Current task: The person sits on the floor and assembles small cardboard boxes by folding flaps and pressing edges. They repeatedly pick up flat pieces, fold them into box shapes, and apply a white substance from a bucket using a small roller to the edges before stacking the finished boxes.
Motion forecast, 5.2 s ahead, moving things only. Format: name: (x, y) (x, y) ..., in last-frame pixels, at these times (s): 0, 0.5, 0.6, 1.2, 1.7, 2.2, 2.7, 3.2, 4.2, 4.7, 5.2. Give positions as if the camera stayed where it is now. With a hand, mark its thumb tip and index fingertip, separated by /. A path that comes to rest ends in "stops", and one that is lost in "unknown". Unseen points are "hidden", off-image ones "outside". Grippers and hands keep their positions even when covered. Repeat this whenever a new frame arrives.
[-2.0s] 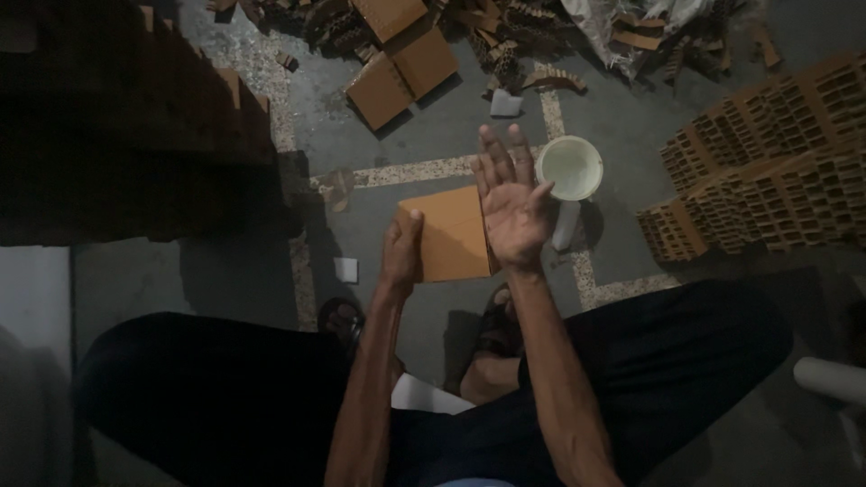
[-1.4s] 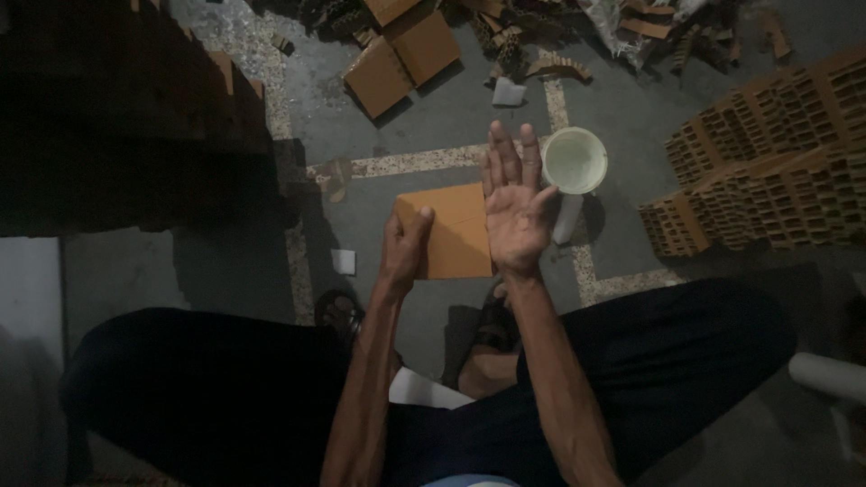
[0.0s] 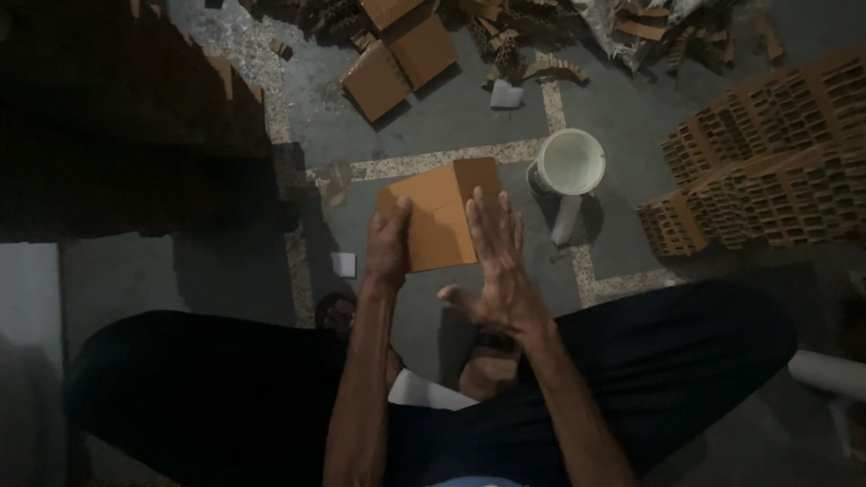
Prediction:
folded brown honeycomb cardboard corner box: (444, 214) (450, 219) (451, 214) (455, 228) (457, 228) (458, 232) (457, 229) (449, 221) (442, 212) (442, 223) (442, 225)
left hand: (404, 201)/(417, 199) (409, 204)/(414, 193) (410, 201)/(423, 198) (427, 209)/(433, 204) (431, 209)/(436, 204) (432, 211)/(436, 204) (429, 209)/(433, 200) (415, 205)/(422, 203) (408, 205)/(401, 206) (413, 206)/(420, 198) (418, 206)/(425, 199)
right hand: (441, 301)/(475, 202) (450, 315)/(482, 221) (446, 320)/(483, 226) (470, 285)/(498, 186) (485, 274)/(500, 176) (499, 260)/(504, 174) (491, 270)/(505, 184) (472, 285)/(488, 201) (474, 281)/(484, 205) (475, 249)/(479, 179) (469, 233)/(480, 165)

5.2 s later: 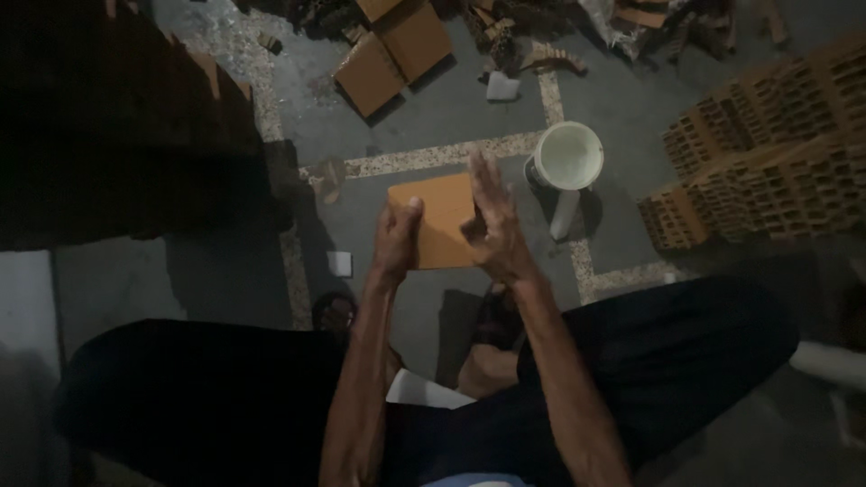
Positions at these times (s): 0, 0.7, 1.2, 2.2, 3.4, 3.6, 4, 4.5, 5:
folded brown honeycomb cardboard corner box: (437, 221) (434, 208) (425, 187) (430, 197) (461, 216) (462, 214) (461, 212) (753, 157) hidden
three-panel brown honeycomb cardboard piece: (386, 39) (386, 39) (386, 39) (386, 39) (386, 39) (392, 22) (394, 22) (409, 122) (425, 141)
left hand: (413, 201)/(420, 194) (402, 194)/(408, 188) (378, 184)/(385, 169) (384, 192)/(404, 187) (379, 110)/(354, 110) (385, 94)/(369, 83) (378, 82)/(362, 85) (351, 64)/(328, 47) (347, 55)/(344, 45)
right hand: (464, 229)/(475, 159) (462, 259)/(474, 187) (447, 265)/(512, 194) (422, 259)/(483, 192) (485, 227)/(493, 225) (485, 229)/(493, 230) (484, 226)/(493, 227) (748, 185)/(765, 130) (515, 186)/(525, 150)

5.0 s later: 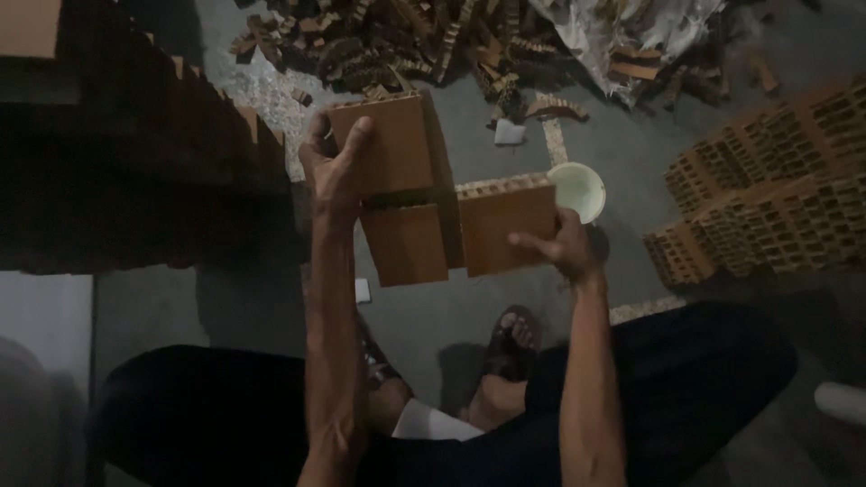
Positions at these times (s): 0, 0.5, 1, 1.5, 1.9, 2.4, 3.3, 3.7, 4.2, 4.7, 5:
three-panel brown honeycomb cardboard piece: (426, 203) (452, 196) (456, 216) (462, 223) (457, 252) (426, 246) (422, 255) (420, 257) (427, 266) stops
left hand: (361, 127)/(358, 117) (423, 230)/(421, 203) (430, 234)/(431, 213) (432, 183)/(436, 151) (433, 229)/(464, 196) (410, 234)/(424, 210) (420, 240)/(429, 217) (440, 234)/(436, 219) (441, 243)/(431, 223) stops
right hand: (514, 237)/(524, 203) (505, 232)/(520, 206) (506, 286)/(494, 255) (494, 287)/(492, 265) (470, 283)/(470, 230) (434, 253)/(441, 240) (437, 251)/(442, 240) (452, 237)/(436, 240) (466, 261)/(469, 252) (479, 289)/(477, 281) (479, 284)/(478, 281)

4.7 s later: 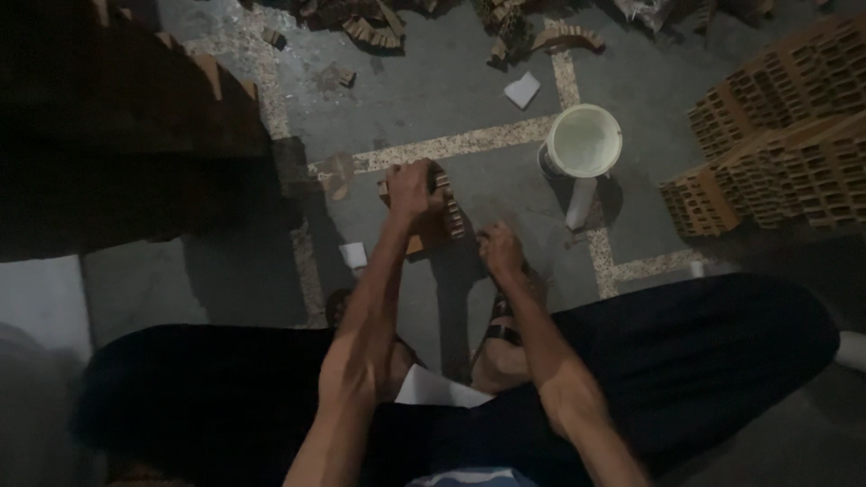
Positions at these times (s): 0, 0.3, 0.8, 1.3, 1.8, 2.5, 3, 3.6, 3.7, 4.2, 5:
thin rubber band: hidden hidden hidden hidden hidden hidden (456, 204) (416, 221) (412, 224) (424, 219) hidden
left hand: (445, 192)/(434, 168) (447, 191)/(438, 169) (447, 189)/(436, 166) (445, 185)/(431, 159) (446, 185)/(429, 155) (445, 178)/(438, 171) (434, 184)/(426, 166) (388, 209)/(389, 187) (378, 214)/(389, 192) (371, 229)/(367, 227) (438, 199)/(399, 165)
right hand: (486, 241)/(484, 233) (486, 235)/(485, 233) (491, 219)/(492, 221) (467, 186)/(464, 191) (467, 188)/(465, 192) (461, 188)/(462, 192) (472, 190)/(466, 189) (445, 227)/(445, 169) (444, 224)/(442, 174) (447, 223)/(446, 179) (454, 250)/(462, 212)

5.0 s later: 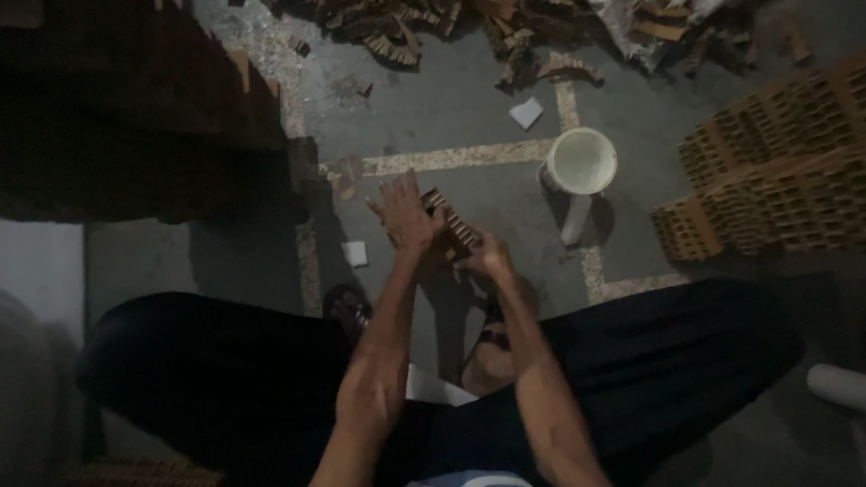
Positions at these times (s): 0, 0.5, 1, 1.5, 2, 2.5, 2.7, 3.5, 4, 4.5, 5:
three-panel brown honeycomb cardboard piece: (438, 234) (437, 235) (436, 233) (424, 241) (426, 242) (425, 244) (426, 246) (427, 244) (436, 198) (438, 229) (438, 231)
left hand: (442, 208)/(407, 173) (444, 205)/(413, 188) (442, 205)/(417, 192) (404, 237)/(408, 208) (401, 236)/(411, 213) (424, 228)/(426, 201) (432, 219)/(441, 200) (430, 231)/(421, 182) (431, 242)/(414, 169) (428, 257)/(440, 205) (431, 233)/(439, 203)
right hand: (453, 259)/(463, 224) (457, 248)/(467, 233) (456, 241)/(468, 227) (445, 236)/(453, 228) (444, 234)/(454, 227) (443, 235)/(454, 229) (444, 235)/(453, 229) (446, 233)/(454, 221) (469, 239)/(477, 205) (460, 216)/(468, 211) (455, 202)/(464, 205)

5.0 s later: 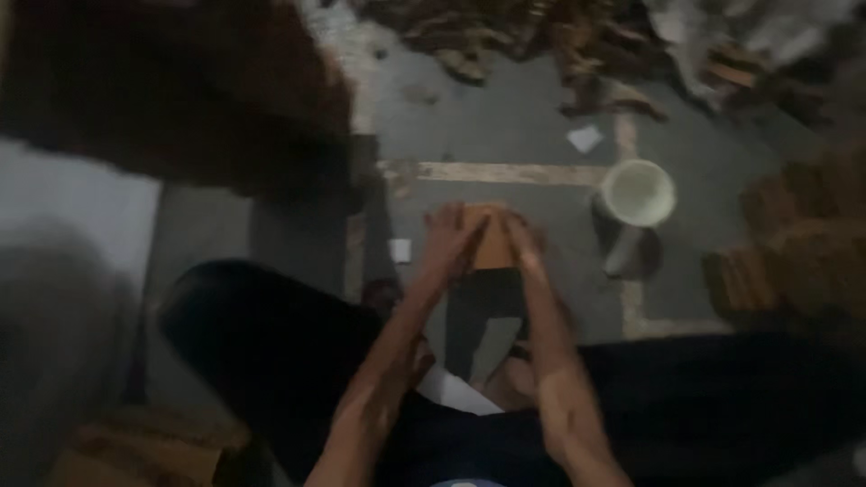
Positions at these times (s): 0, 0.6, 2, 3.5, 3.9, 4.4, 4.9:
left hand: (475, 238)/(489, 209) (466, 258)/(475, 213) (474, 253)/(485, 209) (471, 256)/(475, 210) (472, 256)/(476, 207) (465, 246)/(478, 209) (468, 261)/(480, 202)
right hand: (503, 212)/(510, 216) (476, 189)/(507, 159) (472, 231)/(495, 197) (459, 219)/(483, 178) (463, 221)/(486, 185) (467, 232)/(492, 197) (567, 227)/(571, 209)

